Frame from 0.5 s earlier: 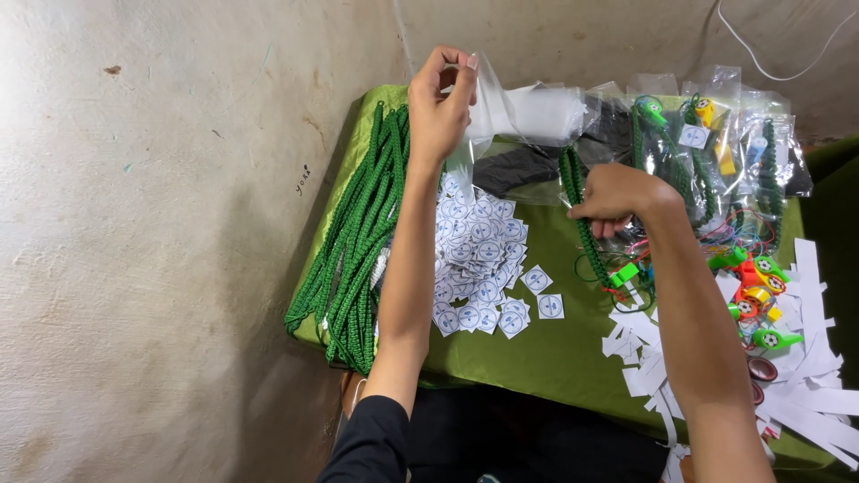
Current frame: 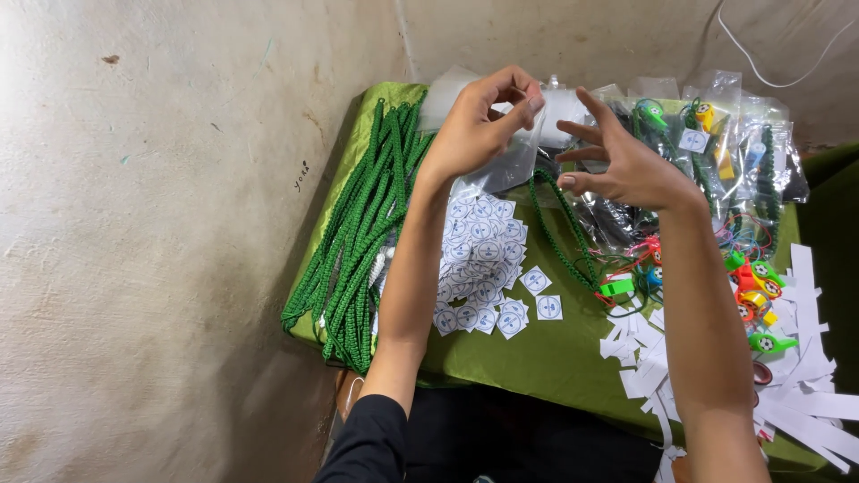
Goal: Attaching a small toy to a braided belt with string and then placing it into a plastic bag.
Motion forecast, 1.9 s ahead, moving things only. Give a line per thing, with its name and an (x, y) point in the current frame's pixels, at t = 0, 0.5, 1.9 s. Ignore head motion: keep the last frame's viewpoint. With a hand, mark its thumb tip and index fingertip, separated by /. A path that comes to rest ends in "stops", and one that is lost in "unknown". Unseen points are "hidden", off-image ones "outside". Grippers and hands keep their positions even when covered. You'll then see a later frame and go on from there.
clear plastic bag: (510, 156) (564, 148) (575, 170)
left hand: (540, 98)/(537, 111) (527, 135)/(527, 134) (578, 111)/(569, 129)
right hand: (565, 182)/(578, 90) (613, 123)/(614, 113) (589, 169)/(586, 153)

